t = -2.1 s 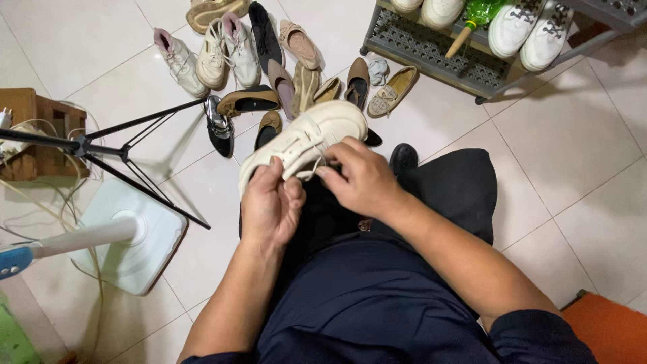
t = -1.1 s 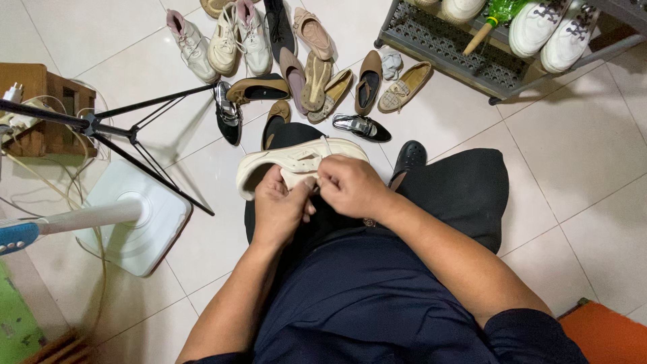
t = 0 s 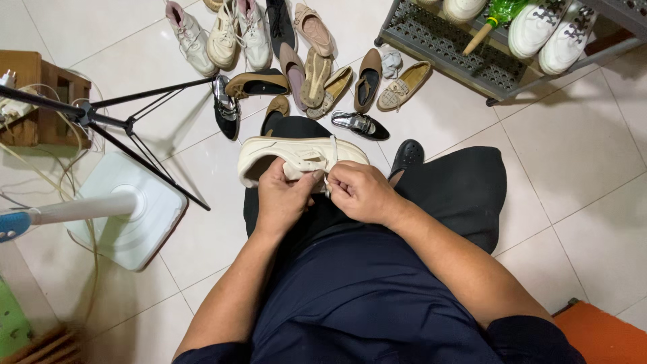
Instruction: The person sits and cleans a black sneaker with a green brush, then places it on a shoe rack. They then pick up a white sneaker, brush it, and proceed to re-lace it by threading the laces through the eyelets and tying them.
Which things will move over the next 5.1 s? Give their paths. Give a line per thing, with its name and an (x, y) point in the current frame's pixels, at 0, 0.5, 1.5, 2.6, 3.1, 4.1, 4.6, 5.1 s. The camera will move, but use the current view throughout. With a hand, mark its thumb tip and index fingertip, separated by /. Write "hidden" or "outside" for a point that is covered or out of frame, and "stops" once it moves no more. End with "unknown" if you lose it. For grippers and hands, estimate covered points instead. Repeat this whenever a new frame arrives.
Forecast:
cream-white sneaker: (302, 159) (302, 158) (290, 173) (283, 170) (289, 176) (300, 189) (307, 192) (304, 188)
white shoelace: (330, 167) (326, 175) (312, 181) (303, 177) (306, 186) (322, 192) (334, 191) (327, 187)
left hand: (320, 170)/(314, 161) (310, 157)/(309, 154) (271, 195)/(280, 191) (259, 179)/(267, 193) (268, 192)/(274, 182) (285, 201)/(270, 218) (313, 176)/(309, 160) (293, 158)/(295, 155)
right hand: (333, 188)/(338, 188) (320, 235)/(322, 231) (312, 195)/(314, 193) (328, 189)/(327, 199) (335, 195)/(335, 205) (356, 196)/(357, 207) (356, 195)/(357, 205) (345, 193)/(345, 206)

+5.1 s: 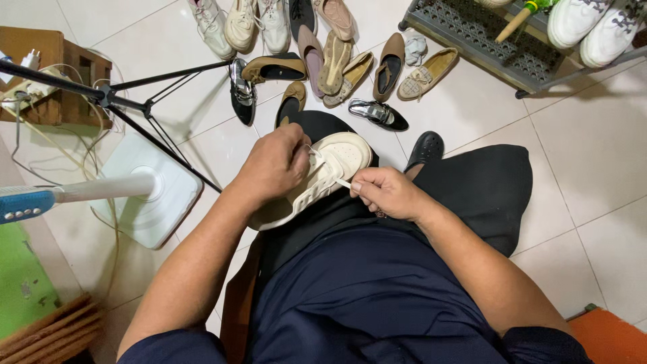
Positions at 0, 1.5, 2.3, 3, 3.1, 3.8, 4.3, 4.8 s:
cream-white sneaker: (313, 179) (312, 178) (317, 181) (327, 178) (336, 182) (445, 275) outside outside
white shoelace: (337, 179) (333, 161) (329, 158) (344, 155) (355, 160) (534, 257) outside outside
left hand: (303, 148)/(304, 145) (312, 152)/(309, 158) (304, 147)/(303, 156) (187, 106)/(204, 100) (185, 101)/(203, 96) unknown
right hand: (356, 185)/(356, 198) (359, 173)/(355, 186) (351, 163)/(349, 171) (504, 175)/(494, 185) (542, 173)/(527, 186) outside unknown

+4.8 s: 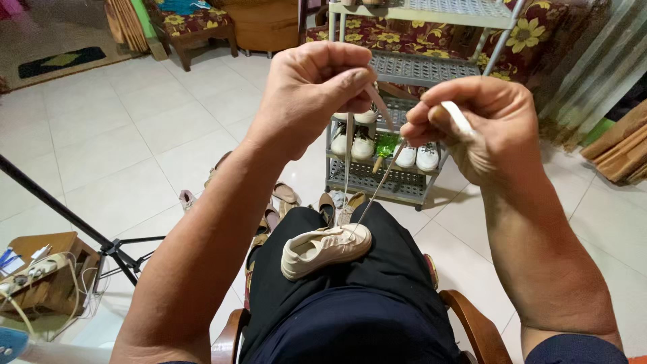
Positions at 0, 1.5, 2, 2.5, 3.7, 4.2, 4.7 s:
cream-white sneaker: (326, 249) (329, 250) (329, 247) (338, 262) hidden (330, 250) (336, 242)
white shoelace: (366, 207) (366, 213) (372, 213) (375, 220) hidden (366, 218) hidden
left hand: (362, 69)/(368, 58) (370, 55)/(370, 58) (370, 65)/(369, 76) (390, 19)/(399, 36) unknown

